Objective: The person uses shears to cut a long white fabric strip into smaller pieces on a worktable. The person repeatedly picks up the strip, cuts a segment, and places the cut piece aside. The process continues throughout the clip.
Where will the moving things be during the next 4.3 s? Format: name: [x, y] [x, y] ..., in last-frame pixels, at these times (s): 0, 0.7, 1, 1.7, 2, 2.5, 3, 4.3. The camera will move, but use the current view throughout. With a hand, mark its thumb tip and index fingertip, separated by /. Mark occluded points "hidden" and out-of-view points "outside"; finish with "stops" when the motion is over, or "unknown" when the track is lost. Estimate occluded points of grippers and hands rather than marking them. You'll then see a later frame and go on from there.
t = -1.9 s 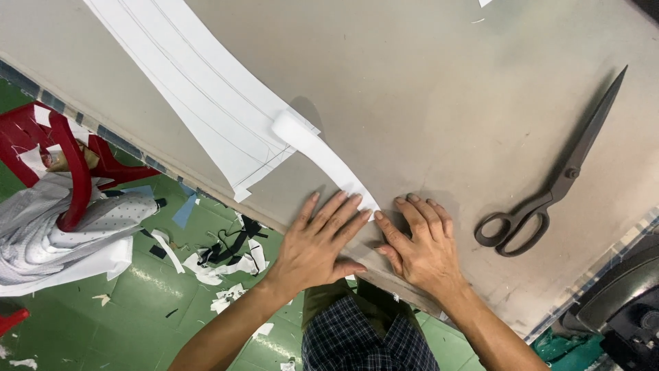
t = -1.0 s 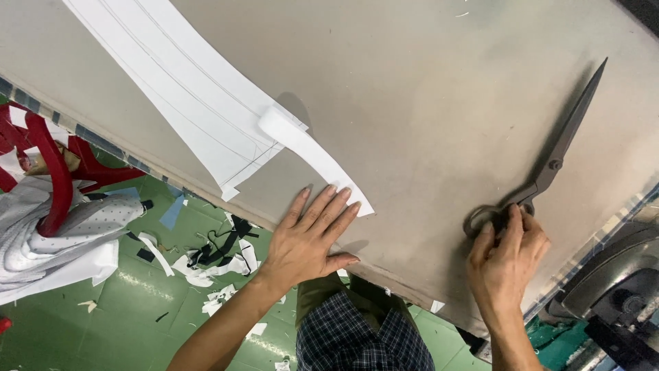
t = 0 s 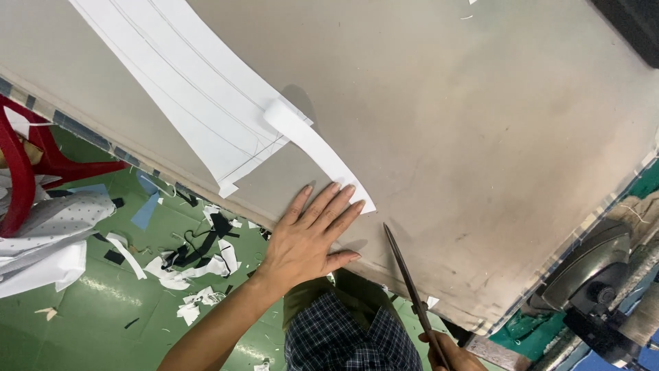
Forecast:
large dark metal shears: [417, 304] [402, 282] [403, 282] [406, 281] [406, 282] [408, 279] [413, 267] [411, 301]
right hand: [427, 354]/[421, 335] [417, 331]/[401, 314] [413, 332]/[406, 315] [415, 332]/[412, 319] [418, 329]/[410, 321] [417, 329]/[413, 310] [420, 318]/[414, 304] [419, 354]/[413, 334]

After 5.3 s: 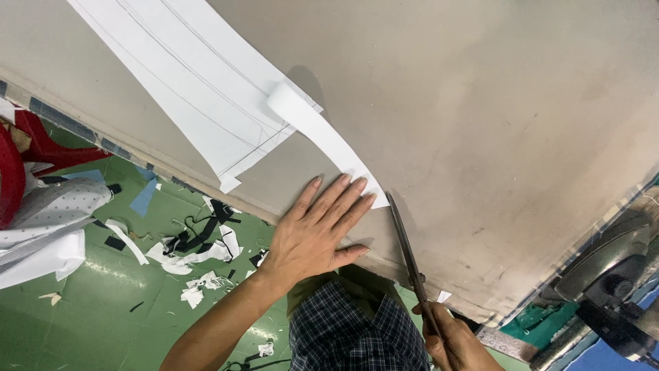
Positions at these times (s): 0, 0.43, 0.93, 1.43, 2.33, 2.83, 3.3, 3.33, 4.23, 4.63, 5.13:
large dark metal shears: [416, 280] [428, 276] [425, 284] [417, 290] [416, 278] [418, 278] [419, 279] [419, 279] [419, 279] [422, 275] [433, 269]
right hand: [428, 328]/[410, 313] [434, 326]/[420, 304] [432, 334]/[419, 311] [431, 341]/[413, 321] [424, 326]/[414, 311] [427, 327]/[420, 318] [428, 327]/[419, 318] [428, 327]/[419, 318] [428, 325]/[420, 321] [432, 327]/[424, 317] [437, 320]/[429, 305]

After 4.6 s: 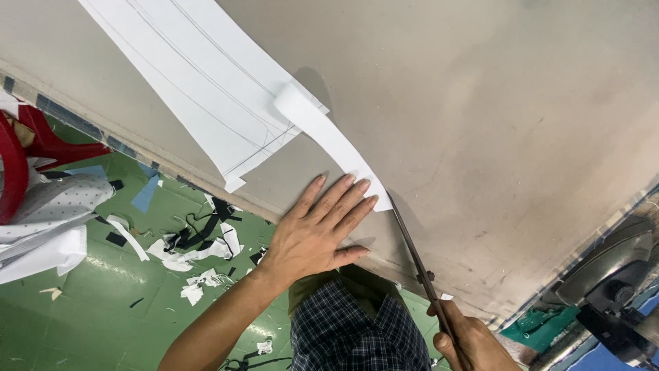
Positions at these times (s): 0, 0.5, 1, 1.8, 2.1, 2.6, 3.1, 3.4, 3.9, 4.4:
large dark metal shears: [424, 277] [435, 271] [435, 275] [491, 292] [631, 345] outside hidden hidden hidden hidden
narrow white fabric strip: [334, 141] [335, 141] [335, 141] [388, 194] outside outside hidden hidden outside outside
left hand: [375, 251]/[376, 194] [375, 250]/[378, 194] [376, 248]/[379, 193] [417, 223]/[393, 210] outside/[553, 366] outside unknown
right hand: [434, 329]/[425, 318] [439, 322]/[430, 306] [438, 324]/[427, 309] [482, 344]/[460, 319] outside/[554, 359] outside outside outside outside outside

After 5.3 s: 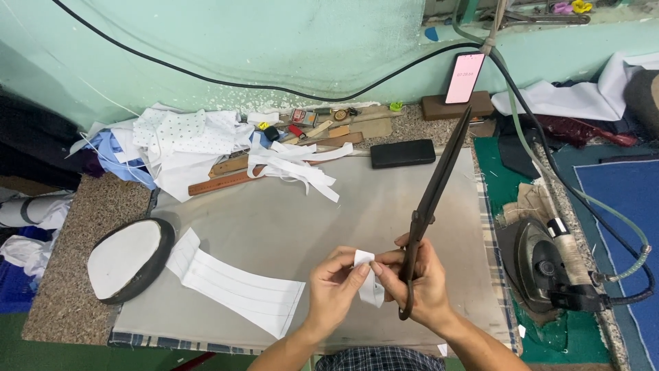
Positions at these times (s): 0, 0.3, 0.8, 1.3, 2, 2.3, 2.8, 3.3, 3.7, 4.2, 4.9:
large dark metal shears: [421, 218] [405, 235] [375, 282] [376, 283] [378, 283] [380, 284] [380, 285] [381, 285] [382, 285] [366, 282] [375, 281]
narrow white fabric strip: [370, 281] [345, 263] [322, 255] [325, 252] [322, 256] [325, 251] [320, 257] [320, 258] [321, 257] [337, 250] [339, 248]
left hand: [368, 266]/[373, 261] [340, 245]/[342, 254] [328, 226]/[320, 242] [329, 225]/[320, 241] [331, 227]/[319, 244] [331, 229]/[321, 245] [332, 229]/[324, 240] [332, 230]/[323, 242] [333, 231]/[322, 243] [326, 222]/[322, 239] [330, 226]/[332, 235]
right hand: [377, 269]/[398, 248] [394, 287]/[391, 255] [388, 321]/[373, 315] [393, 326]/[378, 314] [387, 323]/[380, 317] [388, 324]/[384, 321] [394, 322]/[382, 316] [395, 325]/[385, 316] [390, 325]/[388, 323] [382, 296]/[363, 316] [384, 324]/[373, 312]

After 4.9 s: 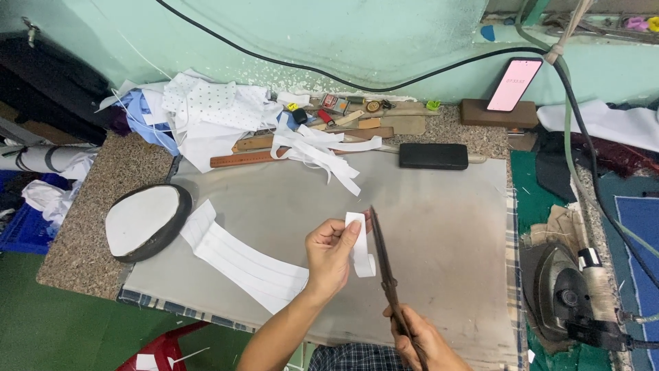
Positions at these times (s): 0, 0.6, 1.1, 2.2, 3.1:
large dark metal shears: [389, 284] [450, 279] [420, 268] [432, 310] [438, 342]
narrow white fabric strip: [359, 246] [336, 178] [277, 188] [252, 200] [252, 200]
wide white fabric piece with pencil lines: [238, 263] [238, 263] [238, 263] [287, 279] [268, 272]
left hand: [355, 224]/[355, 233] [318, 153]/[320, 156] [277, 177]/[279, 179] [291, 263]/[262, 255] [318, 300]/[294, 282]
right hand: [394, 330]/[382, 315] [439, 312]/[441, 309] [416, 303]/[424, 296] [445, 348]/[442, 342] outside/[459, 364]

